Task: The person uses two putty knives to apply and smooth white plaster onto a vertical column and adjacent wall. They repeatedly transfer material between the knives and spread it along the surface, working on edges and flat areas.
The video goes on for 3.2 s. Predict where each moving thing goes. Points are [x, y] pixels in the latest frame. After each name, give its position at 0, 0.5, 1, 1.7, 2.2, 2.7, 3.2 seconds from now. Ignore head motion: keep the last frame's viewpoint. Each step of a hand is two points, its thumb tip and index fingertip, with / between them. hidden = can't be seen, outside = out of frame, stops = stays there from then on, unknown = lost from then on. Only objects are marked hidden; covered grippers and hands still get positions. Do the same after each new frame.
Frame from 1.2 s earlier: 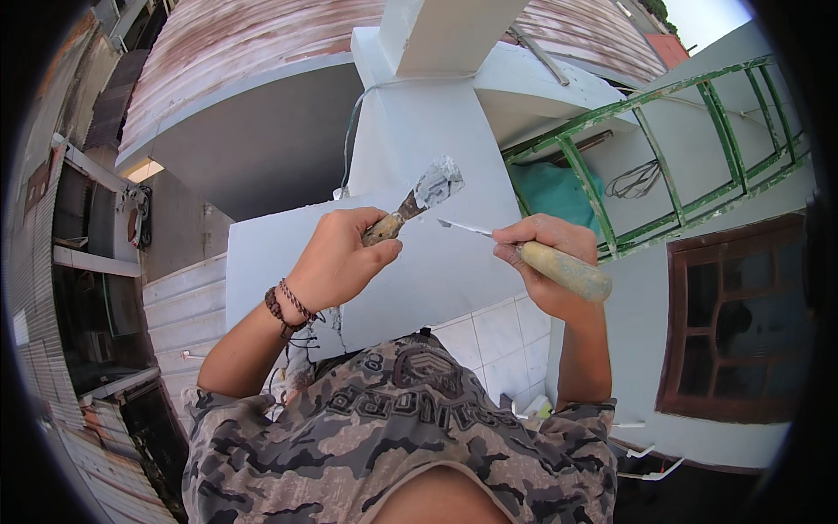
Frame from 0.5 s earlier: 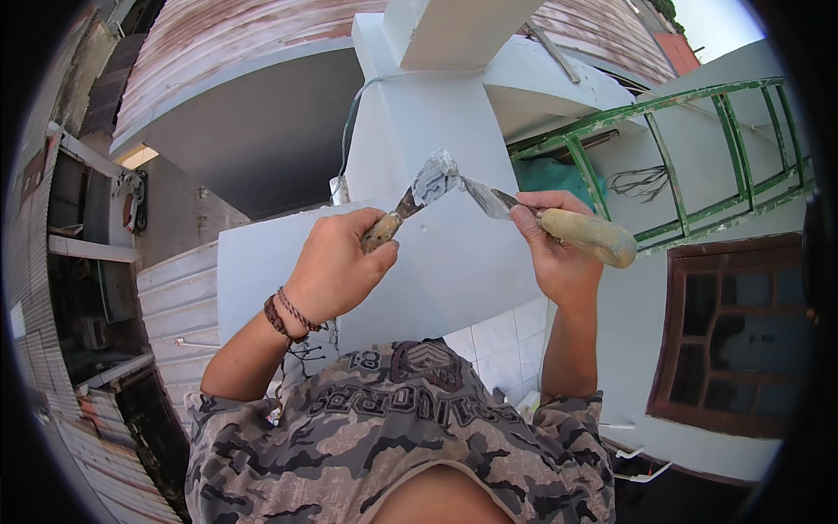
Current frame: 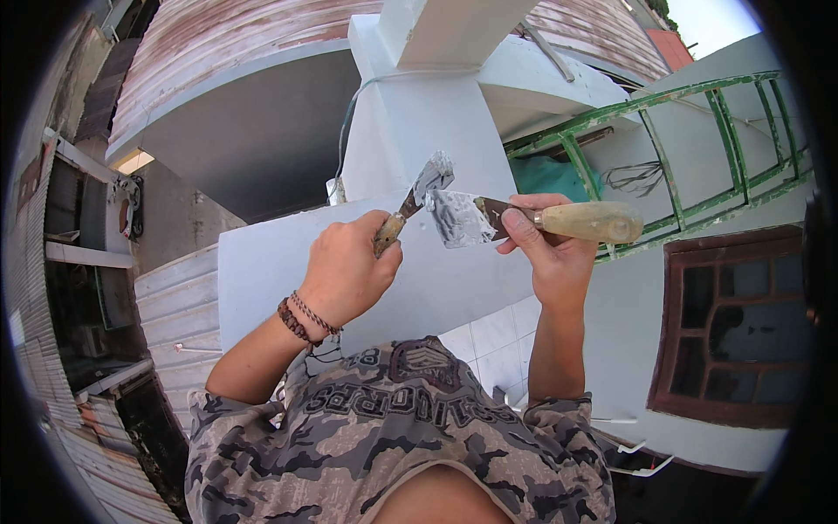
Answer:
narrow putty knife with worn wooden handle: [409, 207] [269, 167] [286, 194] [293, 203] [293, 205] [296, 200] [294, 199]
wide putty knife with pale yellow handle: [534, 220] [541, 128] [464, 41] [478, 30] [477, 25] [482, 32] [432, 21]
left hand: [390, 245]/[382, 233] [286, 193]/[286, 188] [293, 224]/[292, 211] [291, 234]/[292, 220] stops
right hand: [514, 212]/[516, 201] [548, 132]/[552, 118] [462, 40]/[442, 17] [481, 38]/[466, 27] [481, 36]/[467, 23] [484, 44]/[469, 29] [450, 21]/[418, 3]

